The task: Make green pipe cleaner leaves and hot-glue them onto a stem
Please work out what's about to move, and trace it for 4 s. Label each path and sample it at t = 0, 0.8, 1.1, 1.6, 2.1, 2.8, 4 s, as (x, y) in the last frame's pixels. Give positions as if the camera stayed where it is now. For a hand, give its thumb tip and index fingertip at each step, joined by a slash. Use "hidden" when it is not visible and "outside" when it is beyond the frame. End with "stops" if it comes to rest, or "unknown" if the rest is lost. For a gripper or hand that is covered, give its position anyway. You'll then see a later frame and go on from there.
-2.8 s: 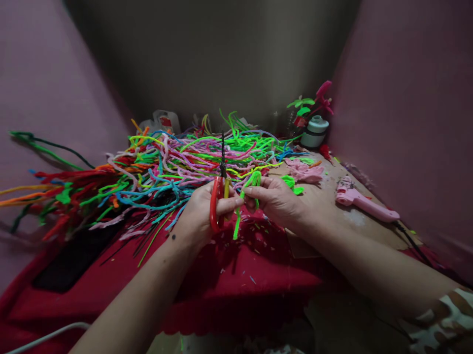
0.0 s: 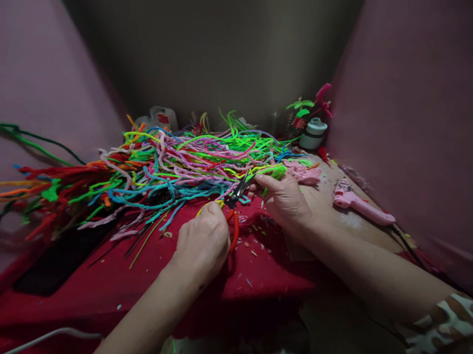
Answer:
red and yellow handled scissors: (230, 204) (227, 204) (229, 204) (204, 186) (206, 188) (214, 192) (218, 217)
green pipe cleaner: (266, 172) (264, 176) (265, 178) (254, 180) (248, 189) (251, 188) (254, 179)
left hand: (217, 221)/(217, 221) (208, 218)/(213, 220) (211, 219)/(217, 222) (219, 200)/(215, 196) (237, 202)/(234, 198) (233, 202)/(223, 199) (210, 232)/(206, 235)
right hand: (254, 175)/(258, 177) (252, 181)/(255, 182) (254, 181)/(256, 182) (248, 184)/(250, 187) (241, 195)/(243, 200) (242, 195)/(241, 196) (247, 187)/(247, 187)

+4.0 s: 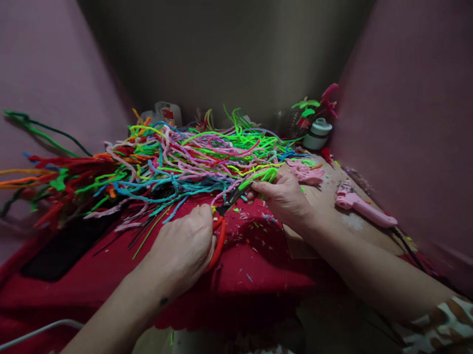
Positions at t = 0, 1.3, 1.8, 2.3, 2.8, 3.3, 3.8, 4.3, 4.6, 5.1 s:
red and yellow handled scissors: (221, 211) (223, 215) (221, 214) (222, 213) (221, 214) (209, 204) (187, 203) stops
left hand: (212, 227)/(209, 230) (215, 231)/(213, 232) (212, 228)/(209, 230) (208, 229)/(210, 229) (207, 228)/(208, 231) (204, 209)/(198, 214) (242, 192)/(235, 186) (262, 182)/(259, 187) (256, 181)/(252, 191) (254, 192)/(241, 204)
right hand: (251, 183)/(251, 183) (249, 183)/(254, 185) (250, 183)/(254, 185) (249, 186)/(251, 185) (252, 184)/(252, 186) (251, 190)/(256, 186) (254, 183)/(255, 178) (257, 175)/(251, 173) (253, 179)/(247, 176) (253, 176)/(255, 177)

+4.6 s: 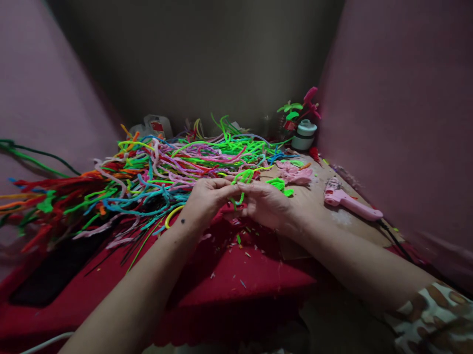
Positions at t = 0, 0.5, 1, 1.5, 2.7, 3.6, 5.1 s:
green pipe cleaner: (242, 184) (241, 187) (244, 189) (241, 188) (242, 196) (241, 191) (238, 193)
left hand: (243, 188)/(240, 197) (242, 198)/(230, 211) (246, 202)/(238, 210) (234, 198)/(241, 193) (235, 205)/(235, 203) (234, 201)/(240, 197) (229, 211)/(232, 211)
right hand: (239, 186)/(233, 183) (239, 183)/(242, 183) (243, 180)/(248, 179) (242, 185)/(251, 179) (238, 209)/(229, 195) (239, 195)/(239, 193) (238, 202)/(241, 207)

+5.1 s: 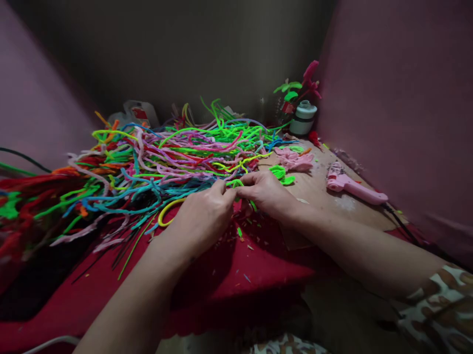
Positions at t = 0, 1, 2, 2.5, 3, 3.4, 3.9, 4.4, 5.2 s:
green pipe cleaner: (236, 184) (238, 182) (237, 184) (237, 183) (238, 182) (236, 186) (237, 185) (235, 188) (230, 171)
left hand: (227, 203)/(230, 203) (238, 192)/(235, 187) (226, 213)/(227, 221) (243, 192)/(243, 196) (236, 200)/(239, 200) (239, 193)/(238, 201) (236, 203)/(237, 207) (237, 204)/(245, 207) (229, 184)/(225, 189)
right hand: (236, 193)/(240, 198) (237, 178)/(238, 178) (234, 181)/(243, 180) (236, 178)/(240, 176) (239, 182)/(242, 182) (235, 182)/(240, 183) (235, 186)/(238, 188) (231, 185)/(237, 187) (232, 183)/(236, 187)

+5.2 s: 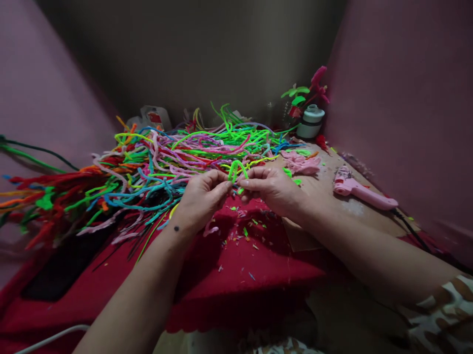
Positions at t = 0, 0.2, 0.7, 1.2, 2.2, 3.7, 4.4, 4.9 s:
green pipe cleaner: (238, 172) (240, 173) (239, 176) (240, 175) (246, 184) (238, 197) (237, 197) (234, 192)
left hand: (236, 184)/(232, 189) (238, 187)/(235, 192) (241, 191)/(237, 197) (239, 188)/(238, 187) (247, 192)/(241, 199) (239, 184)/(240, 180) (232, 189)/(230, 197) (243, 187)/(234, 194)
right hand: (239, 184)/(243, 187) (241, 179)/(247, 183) (241, 183)/(247, 194) (243, 180)/(251, 195) (243, 177)/(248, 183) (234, 191)/(236, 198) (234, 198)/(237, 210) (239, 191)/(237, 199)

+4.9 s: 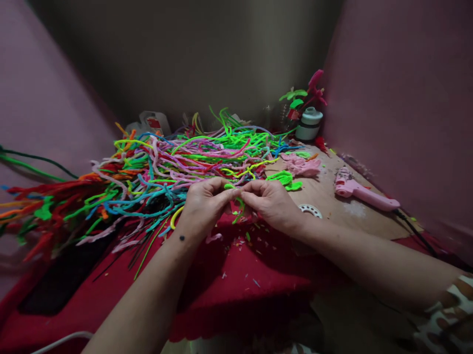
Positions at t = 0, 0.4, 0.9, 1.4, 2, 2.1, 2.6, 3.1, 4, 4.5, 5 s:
green pipe cleaner: (236, 197) (236, 193) (237, 200) (237, 204) (237, 205) (237, 206) (236, 214) (236, 206) (239, 192) stops
left hand: (245, 192)/(237, 198) (246, 191)/(234, 202) (244, 195)/(236, 198) (244, 198)/(238, 203) (240, 192)/(239, 198) (240, 192)/(238, 199) (240, 196)/(237, 204) (238, 190)/(233, 202) (236, 201)/(236, 203) (235, 205)/(236, 203) (238, 205)/(237, 201)
right hand: (241, 195)/(240, 203) (245, 197)/(240, 201) (241, 200)/(241, 196) (245, 208)/(242, 207) (235, 210)/(243, 215) (234, 208)/(240, 214) (234, 213)/(250, 215) (233, 207)/(246, 209) (238, 204)/(241, 206) (236, 208)/(245, 202) (236, 206)/(246, 201)

